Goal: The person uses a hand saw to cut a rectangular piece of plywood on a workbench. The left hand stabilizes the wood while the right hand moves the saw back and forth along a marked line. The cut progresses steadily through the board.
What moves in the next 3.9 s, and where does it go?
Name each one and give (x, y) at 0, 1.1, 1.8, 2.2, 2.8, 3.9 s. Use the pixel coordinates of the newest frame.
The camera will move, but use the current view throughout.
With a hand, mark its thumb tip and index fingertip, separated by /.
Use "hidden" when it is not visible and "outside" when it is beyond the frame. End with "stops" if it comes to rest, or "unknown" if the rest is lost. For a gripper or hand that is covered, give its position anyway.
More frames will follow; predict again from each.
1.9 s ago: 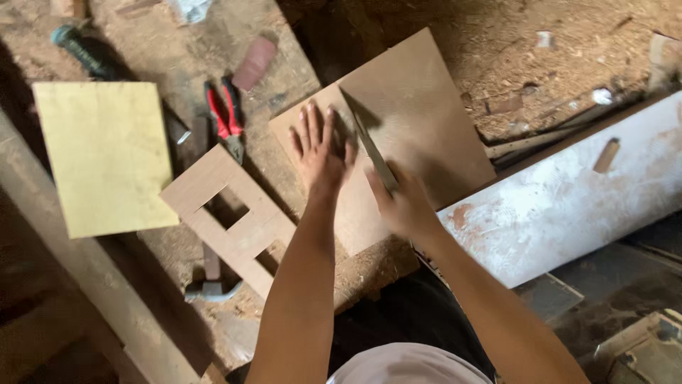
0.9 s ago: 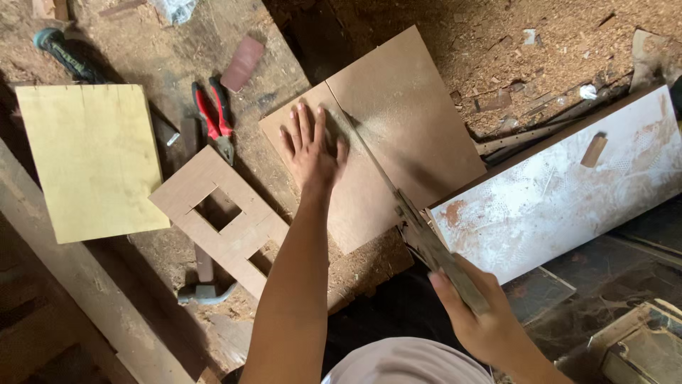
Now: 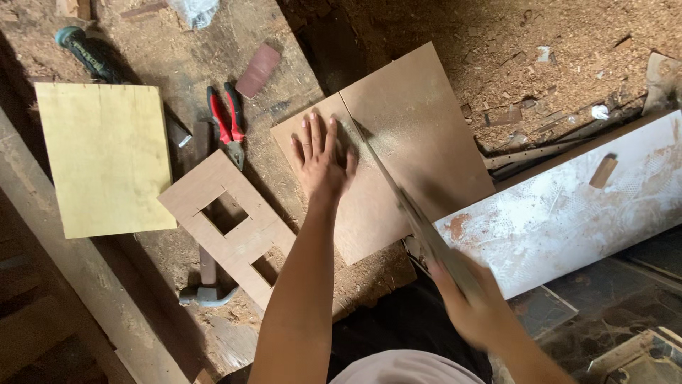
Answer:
hand saw with wooden handle: (409, 208) (356, 131) (363, 131) (416, 223) (392, 190) (409, 208)
right hand: (432, 265)/(427, 260) (357, 155)/(362, 173) (368, 158)/(375, 171) (449, 294)/(442, 288) (403, 229)/(398, 224) (430, 259)/(425, 249)

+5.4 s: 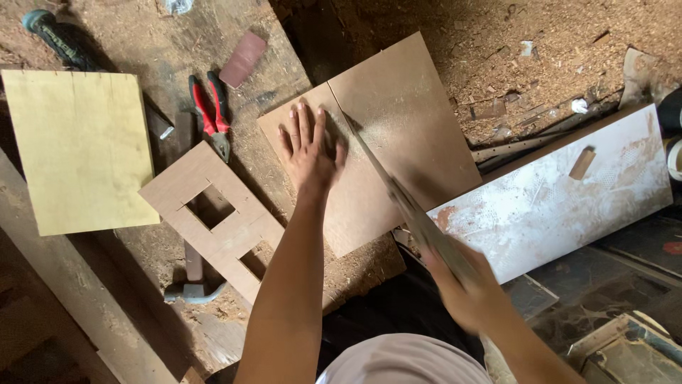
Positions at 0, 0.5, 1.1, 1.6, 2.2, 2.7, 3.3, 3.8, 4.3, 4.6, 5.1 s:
hand saw with wooden handle: (403, 201) (356, 126) (355, 127) (353, 115) (353, 108) (396, 201) (406, 221) (369, 147) (375, 159) (391, 181) (366, 135)
right hand: (427, 251)/(421, 235) (364, 163)/(370, 164) (366, 176)/(374, 139) (361, 133)/(374, 105) (354, 131)/(360, 149) (417, 255)/(418, 262) (430, 287)/(431, 297) (379, 191)/(384, 211) (390, 202)/(393, 171) (412, 225)/(410, 191) (375, 166)/(374, 143)

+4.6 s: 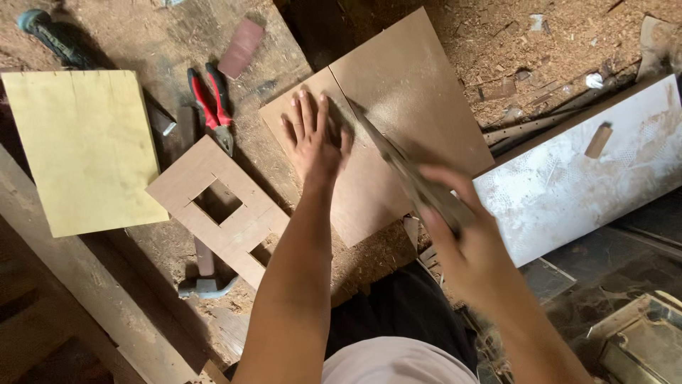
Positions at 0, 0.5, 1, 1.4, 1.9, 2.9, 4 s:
hand saw with wooden handle: (400, 165) (370, 119) (392, 185) (390, 151) (373, 136) (390, 172) (360, 123)
right hand: (423, 211)/(419, 175) (381, 151)/(380, 127) (421, 263)/(415, 241) (408, 191)/(411, 158) (388, 180)/(385, 146) (416, 231)/(417, 197) (372, 159)/(371, 133)

